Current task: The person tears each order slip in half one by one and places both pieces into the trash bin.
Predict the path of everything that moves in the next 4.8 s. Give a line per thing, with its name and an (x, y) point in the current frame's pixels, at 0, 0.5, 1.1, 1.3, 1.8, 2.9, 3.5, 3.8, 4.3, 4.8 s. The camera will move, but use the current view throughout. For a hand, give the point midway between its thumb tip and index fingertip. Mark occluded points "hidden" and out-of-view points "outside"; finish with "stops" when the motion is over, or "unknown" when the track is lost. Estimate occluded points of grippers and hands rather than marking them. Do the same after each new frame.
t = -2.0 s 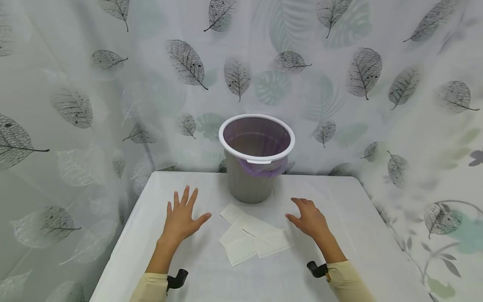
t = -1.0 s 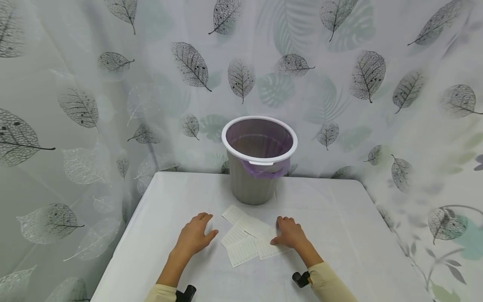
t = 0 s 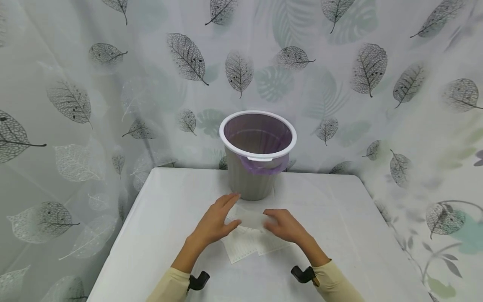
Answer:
white paper order slip: (253, 220) (251, 218) (251, 218) (251, 218) (253, 219) (258, 205) (275, 178) (279, 149) (273, 135) (273, 141)
left hand: (242, 210) (248, 213) (254, 212) (254, 212) (254, 209) (246, 199) (239, 173) (240, 140) (251, 127) (251, 128)
right hand: (265, 223) (257, 212) (254, 210) (254, 210) (255, 208) (266, 195) (281, 168) (285, 140) (279, 125) (281, 126)

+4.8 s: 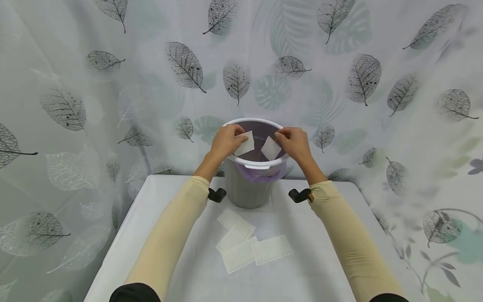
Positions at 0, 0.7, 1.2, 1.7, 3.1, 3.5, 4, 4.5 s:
white paper order slip: (271, 249) (271, 249) (271, 249) (271, 249) (269, 246) (268, 244) (261, 230) (256, 218)
left hand: (248, 135) (242, 135) (210, 157) (225, 211) (251, 240) (250, 239) (246, 230) (241, 219)
right hand: (278, 133) (295, 138) (294, 172) (284, 217) (284, 235) (284, 233) (284, 223) (275, 210)

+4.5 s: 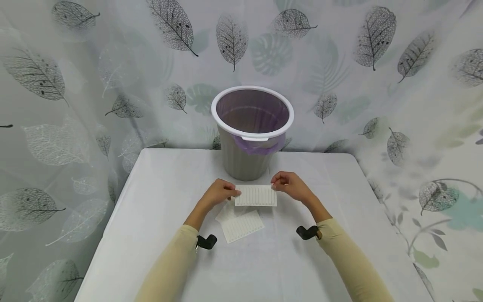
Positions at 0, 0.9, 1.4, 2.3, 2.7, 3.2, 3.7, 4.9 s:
white paper order slip: (255, 195) (253, 181) (252, 176) (253, 168) (253, 167) (252, 162) (253, 162) (262, 157)
left hand: (239, 196) (243, 175) (251, 166) (252, 156) (251, 155) (246, 153) (245, 154) (238, 149)
right hand: (274, 186) (259, 171) (256, 164) (256, 156) (256, 154) (262, 153) (264, 153) (270, 151)

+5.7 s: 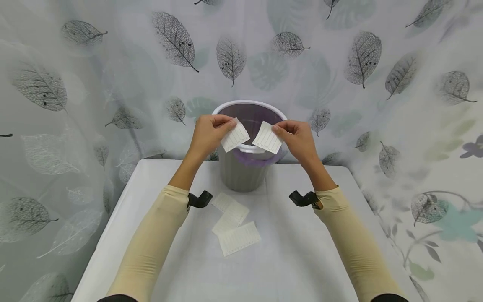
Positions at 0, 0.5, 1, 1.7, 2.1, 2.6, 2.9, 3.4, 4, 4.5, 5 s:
white paper order slip: (267, 138) (264, 130) (243, 132) hidden hidden hidden hidden hidden hidden hidden hidden
white paper order slip: (239, 238) (239, 238) (239, 238) (239, 238) (239, 238) (239, 238) (239, 238) (239, 238) (236, 236) (239, 229) (238, 221)
left hand: (239, 122) (245, 114) (247, 119) (243, 122) (221, 139) (219, 209) (225, 228) (226, 237) (225, 237) (225, 229) (226, 219)
right hand: (275, 129) (271, 119) (264, 123) (267, 127) (267, 140) (256, 183) (252, 205) (249, 228) (250, 229) (250, 221) (251, 213)

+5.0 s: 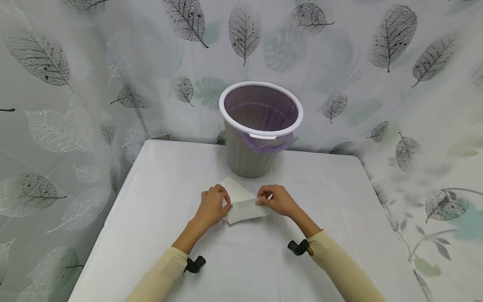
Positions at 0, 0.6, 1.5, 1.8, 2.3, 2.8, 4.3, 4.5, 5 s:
white paper order slip: (246, 211) (248, 202) (249, 191) (250, 190) (252, 188) (252, 183) (264, 173) (268, 172) (280, 154)
left hand: (233, 206) (240, 193) (249, 182) (252, 180) (253, 178) (249, 174) (245, 166) (245, 164) (241, 143)
right hand: (259, 202) (260, 194) (252, 180) (253, 178) (254, 176) (261, 173) (269, 162) (272, 160) (286, 141)

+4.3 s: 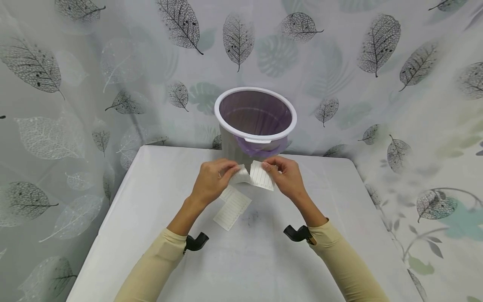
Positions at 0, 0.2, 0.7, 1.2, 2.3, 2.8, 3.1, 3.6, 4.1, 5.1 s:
white paper order slip: (260, 175) (263, 173) (274, 156) (270, 125) hidden hidden hidden hidden hidden hidden
left hand: (241, 169) (241, 167) (237, 146) (241, 108) (230, 123) (220, 177) (221, 194) (217, 213) (215, 216) (220, 220)
right hand: (264, 165) (267, 163) (281, 144) (278, 113) (274, 120) (256, 167) (245, 181) (244, 190) (242, 192) (240, 195)

